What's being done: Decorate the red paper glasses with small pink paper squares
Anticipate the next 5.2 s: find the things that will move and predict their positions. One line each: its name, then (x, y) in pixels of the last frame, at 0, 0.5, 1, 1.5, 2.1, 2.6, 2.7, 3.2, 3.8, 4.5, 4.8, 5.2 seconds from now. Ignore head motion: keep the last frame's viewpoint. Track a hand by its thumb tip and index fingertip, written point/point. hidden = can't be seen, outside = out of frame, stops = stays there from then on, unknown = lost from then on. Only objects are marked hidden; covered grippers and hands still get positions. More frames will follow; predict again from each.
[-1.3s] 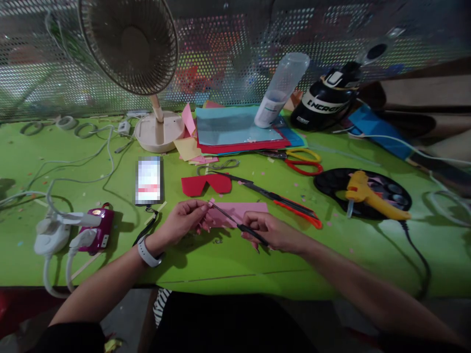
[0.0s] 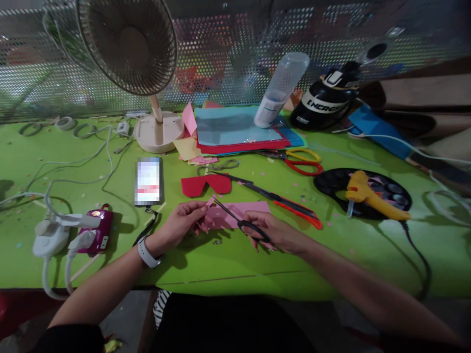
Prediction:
left hand: (211, 208)/(213, 211) (212, 210)/(217, 208) (210, 206)/(214, 204) (211, 209)/(215, 208) (209, 207)/(212, 203) (211, 210)/(216, 207) (210, 208)/(215, 205) (208, 208)/(210, 191) (209, 210)/(210, 190) (211, 210)/(210, 189) (211, 209)/(212, 198) (210, 208)/(214, 212)
right hand: (238, 228)/(245, 231) (236, 231)/(246, 232) (236, 230)/(246, 232) (236, 236)/(248, 233) (238, 234)/(249, 232) (238, 237)/(250, 234) (238, 235)/(249, 232) (239, 237)/(252, 233) (238, 238)/(250, 234) (237, 242)/(250, 235) (238, 235)/(250, 232) (238, 233)/(250, 231)

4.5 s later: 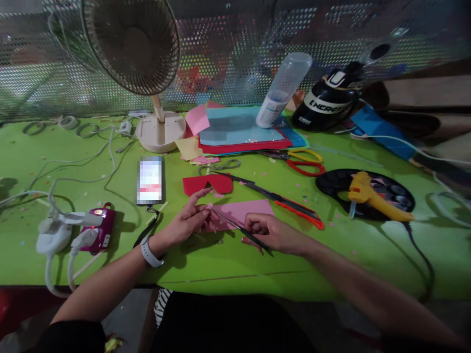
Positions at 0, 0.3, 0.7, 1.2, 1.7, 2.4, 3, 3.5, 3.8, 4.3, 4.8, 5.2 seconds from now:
left hand: (212, 210)/(212, 188) (212, 208)/(214, 198) (212, 207)/(215, 212) (213, 206)/(216, 211) (214, 209)/(216, 215) (214, 207)/(218, 210) stops
right hand: (239, 241)/(252, 234) (239, 234)/(252, 232) (239, 232)/(251, 230) (239, 235)/(251, 233) (237, 236)/(248, 233) (238, 235)/(249, 233) (237, 235)/(249, 233) (240, 229)/(251, 229) (240, 228)/(248, 231) (237, 231)/(247, 232) stops

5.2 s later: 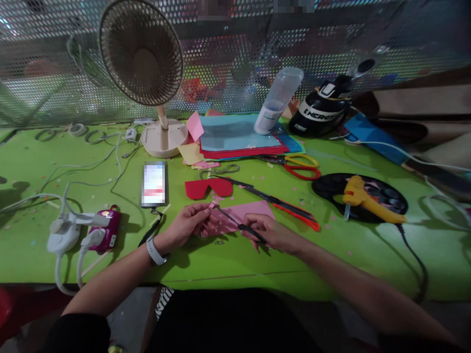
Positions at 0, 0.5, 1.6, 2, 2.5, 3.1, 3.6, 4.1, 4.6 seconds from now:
left hand: (214, 210)/(217, 210) (214, 211)/(218, 212) (213, 210)/(216, 207) (213, 210)/(216, 206) (213, 209)/(216, 208) (210, 208)/(210, 190) (213, 212)/(210, 190) (214, 211)/(216, 212) (215, 211)/(216, 214)

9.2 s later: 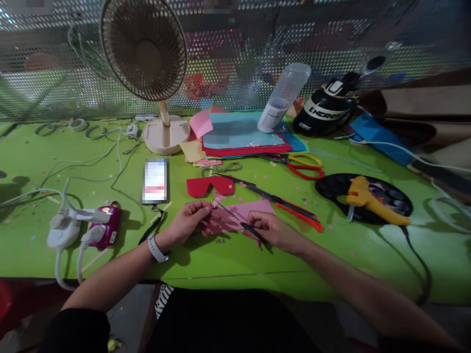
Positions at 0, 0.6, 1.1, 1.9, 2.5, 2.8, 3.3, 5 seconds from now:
black-handled scissors: (241, 223) (241, 222) (241, 227) (241, 224) (285, 178) (279, 177) stops
small pink paper piece: (214, 205) (213, 205) (213, 206) (212, 206) (228, 252) hidden hidden hidden
yellow hot glue gun: (369, 200) (369, 200) (369, 200) (369, 200) (369, 200) (369, 200) (369, 200) (393, 181)
left hand: (215, 207)/(216, 212) (216, 206)/(215, 211) (216, 207)/(216, 213) (215, 206)/(214, 212) (231, 254)/(222, 259) (225, 238)/(228, 236) (195, 190)/(190, 174) (189, 189)/(188, 185)
right hand: (240, 232)/(252, 231) (240, 231)/(252, 231) (239, 239)/(252, 235) (240, 232)/(252, 231) (286, 184)/(293, 188) (290, 181)/(289, 183) (270, 199)/(266, 198) (369, 188)/(376, 188)

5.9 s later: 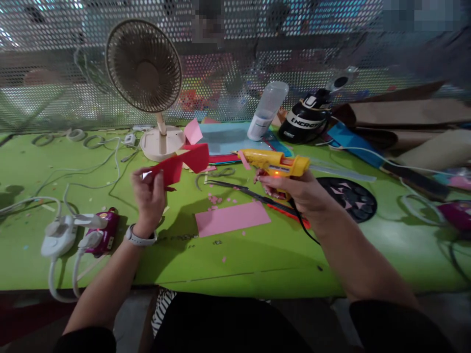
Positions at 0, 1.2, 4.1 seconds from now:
red paper glasses: (180, 163) (215, 190) (209, 189)
yellow hot glue gun: (276, 165) (227, 198) (222, 206)
pink rectangular paper strip: (233, 218) (239, 250) (315, 261)
left hand: (167, 175)/(157, 172) (200, 199)/(202, 194) (198, 199)/(201, 194)
right hand: (255, 181)/(256, 177) (209, 209)/(206, 203) (222, 217)/(223, 217)

